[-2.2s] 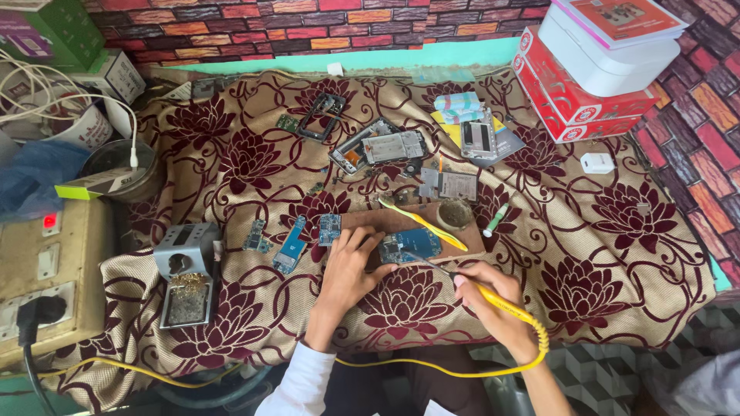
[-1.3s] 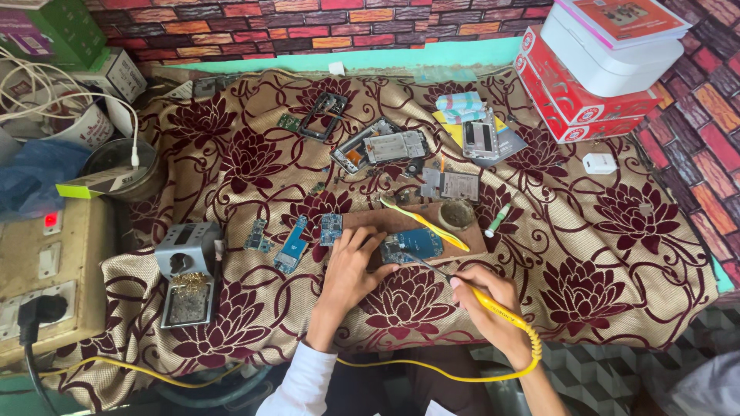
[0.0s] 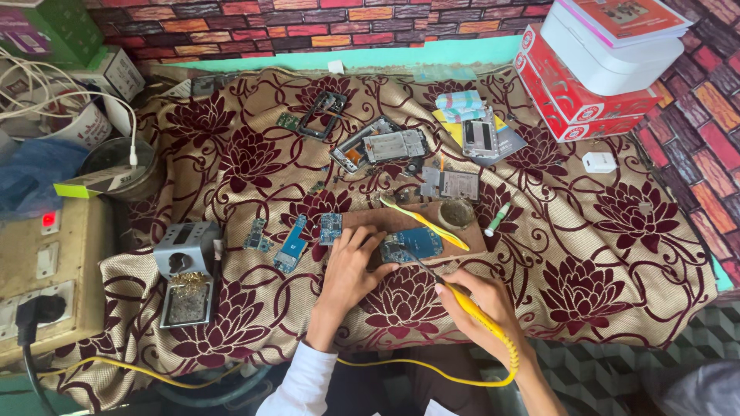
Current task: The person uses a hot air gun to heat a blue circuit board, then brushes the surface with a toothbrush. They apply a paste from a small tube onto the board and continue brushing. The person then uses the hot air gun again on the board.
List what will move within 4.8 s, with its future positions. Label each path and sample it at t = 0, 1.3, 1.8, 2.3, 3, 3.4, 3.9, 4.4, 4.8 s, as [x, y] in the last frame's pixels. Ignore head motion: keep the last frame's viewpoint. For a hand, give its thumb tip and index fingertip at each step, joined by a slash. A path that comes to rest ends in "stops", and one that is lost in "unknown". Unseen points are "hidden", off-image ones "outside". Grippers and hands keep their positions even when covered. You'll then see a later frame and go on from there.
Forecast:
yellow-handled soldering iron: [464, 302] [479, 275] [470, 291] [477, 289] [458, 304] [469, 291] [480, 289] stops
right hand: [439, 290]/[445, 288] [451, 265]/[457, 278] [442, 278]/[448, 283] [448, 275]/[451, 281] [436, 297]/[440, 287] [444, 282]/[449, 281] [457, 284]/[456, 276] stops

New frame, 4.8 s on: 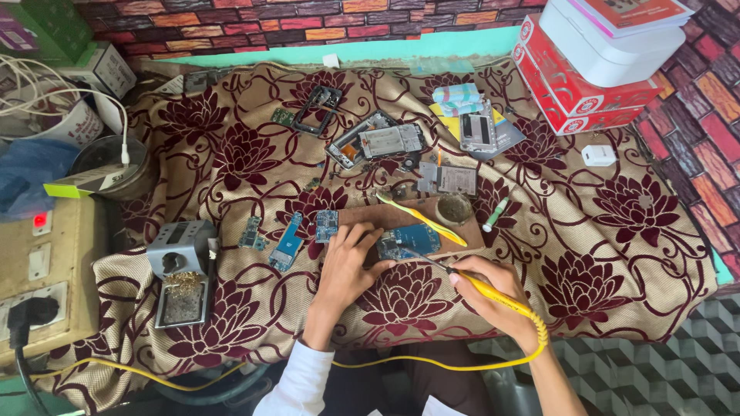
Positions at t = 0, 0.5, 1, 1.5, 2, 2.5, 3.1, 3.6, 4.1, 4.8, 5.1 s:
yellow-handled soldering iron: [480, 288] [476, 289] [456, 305] [469, 287] [462, 289] [463, 287] [463, 285] [464, 290] [474, 298] stops
right hand: [454, 279]/[455, 272] [451, 281]/[451, 269] [437, 299]/[438, 286] [443, 271]/[445, 276] [437, 279]/[441, 274] [438, 275]/[442, 276] [437, 275]/[441, 273] [439, 274]/[443, 275] [447, 285]/[452, 285] stops

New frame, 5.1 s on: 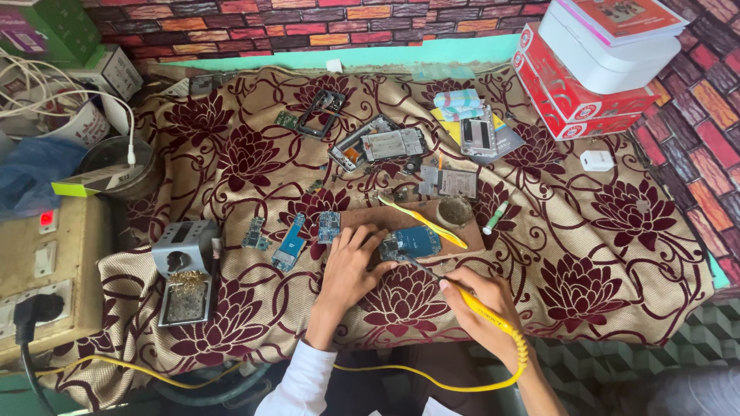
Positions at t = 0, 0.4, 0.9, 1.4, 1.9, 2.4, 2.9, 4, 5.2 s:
yellow-handled soldering iron: [471, 300] [463, 305] [449, 301] [452, 304] [456, 299] [448, 302] [451, 303] [460, 299] [464, 297]
right hand: [445, 286]/[449, 287] [438, 288]/[442, 289] [426, 291]/[430, 288] [430, 288]/[435, 292] [431, 287]/[437, 287] [426, 295]/[429, 285] [429, 295]/[434, 289] [433, 295]/[444, 284] [438, 280]/[445, 286]

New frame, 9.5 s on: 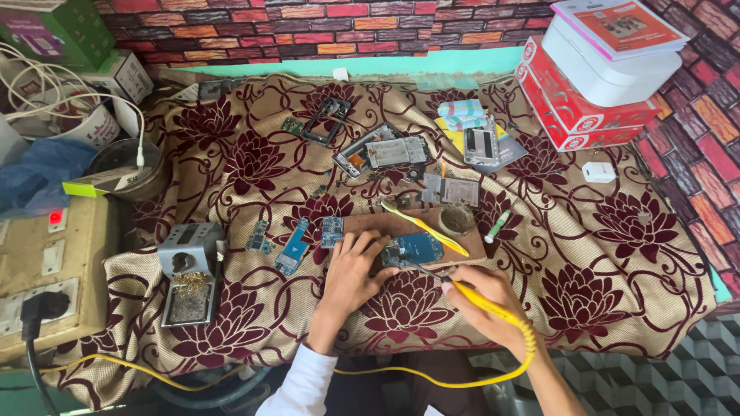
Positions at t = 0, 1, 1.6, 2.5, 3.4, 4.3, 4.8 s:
yellow-handled soldering iron: [473, 296] [476, 293] [477, 293] [482, 276] [484, 285] stops
right hand: [447, 289]/[458, 290] [450, 285]/[457, 287] [452, 285]/[458, 284] [455, 272]/[458, 275] [457, 279]/[460, 277] stops

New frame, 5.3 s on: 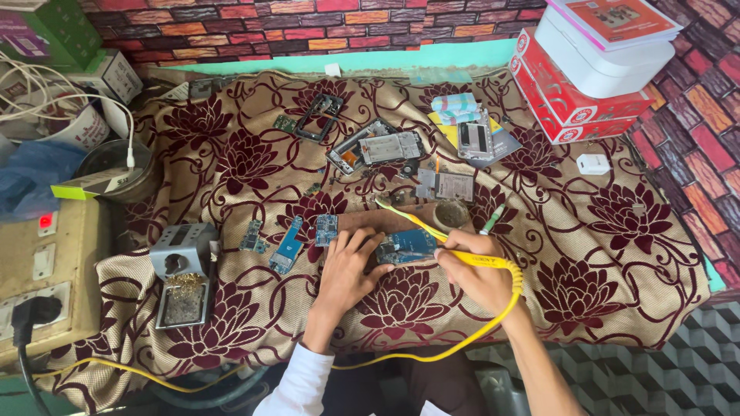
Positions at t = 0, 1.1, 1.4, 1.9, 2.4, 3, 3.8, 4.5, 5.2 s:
yellow-handled soldering iron: [468, 259] [472, 261] [468, 263] [473, 274] [481, 290] [481, 292] [480, 285] [485, 278] [483, 280]
right hand: [440, 254]/[449, 262] [443, 249]/[454, 259] [440, 253]/[452, 261] [445, 274]/[452, 269] [456, 285]/[455, 271] [456, 285]/[455, 281] [455, 277]/[457, 281] stops

